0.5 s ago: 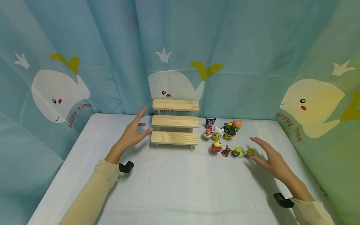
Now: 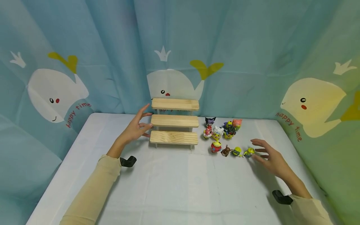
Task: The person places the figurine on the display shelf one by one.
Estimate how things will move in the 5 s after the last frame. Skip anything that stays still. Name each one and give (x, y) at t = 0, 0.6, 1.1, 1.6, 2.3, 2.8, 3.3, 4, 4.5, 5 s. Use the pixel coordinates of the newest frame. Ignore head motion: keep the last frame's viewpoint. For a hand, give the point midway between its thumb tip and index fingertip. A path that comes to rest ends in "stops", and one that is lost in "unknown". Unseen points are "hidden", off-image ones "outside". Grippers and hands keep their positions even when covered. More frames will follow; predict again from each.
yellow minion figurine with blue overalls: (249, 153) (249, 153) (249, 153) (249, 151) (250, 135) (235, 122) (210, 109) (176, 99) (163, 100) (161, 100)
right hand: (258, 149) (257, 152) (257, 152) (258, 151) (258, 136) (243, 122) (218, 108) (183, 98) (170, 98) (167, 98)

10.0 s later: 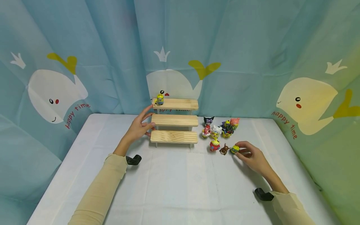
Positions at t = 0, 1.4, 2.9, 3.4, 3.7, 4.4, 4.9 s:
yellow and green minion figurine: (235, 149) (244, 130) (200, 103) (182, 98) (174, 97) (169, 98) (169, 98)
right hand: (242, 150) (253, 131) (207, 101) (189, 96) (181, 95) (176, 97) (175, 97)

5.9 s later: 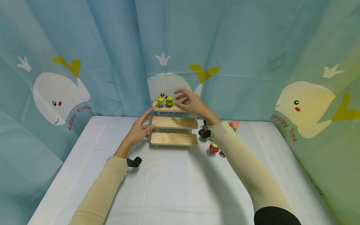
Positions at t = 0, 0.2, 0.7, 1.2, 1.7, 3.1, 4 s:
right hand: (182, 99) (185, 99) (202, 104) (220, 114) (234, 128) (236, 148) (232, 152)

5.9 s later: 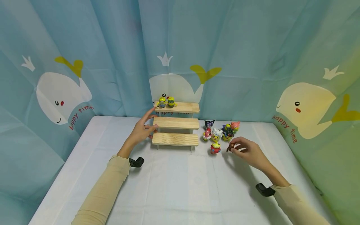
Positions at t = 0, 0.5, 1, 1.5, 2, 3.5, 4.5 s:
brown animal figurine: (231, 148) (240, 132) (246, 126) (241, 120) (224, 108) (182, 100) (181, 102)
right hand: (237, 147) (248, 132) (256, 125) (250, 120) (232, 107) (188, 99) (188, 101)

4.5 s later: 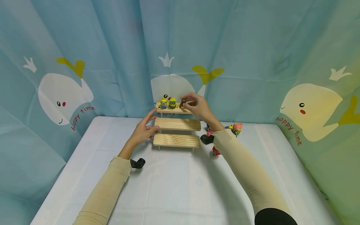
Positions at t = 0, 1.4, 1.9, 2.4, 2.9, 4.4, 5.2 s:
right hand: (189, 102) (202, 103) (215, 113) (228, 126) (230, 138) (225, 150) (223, 149)

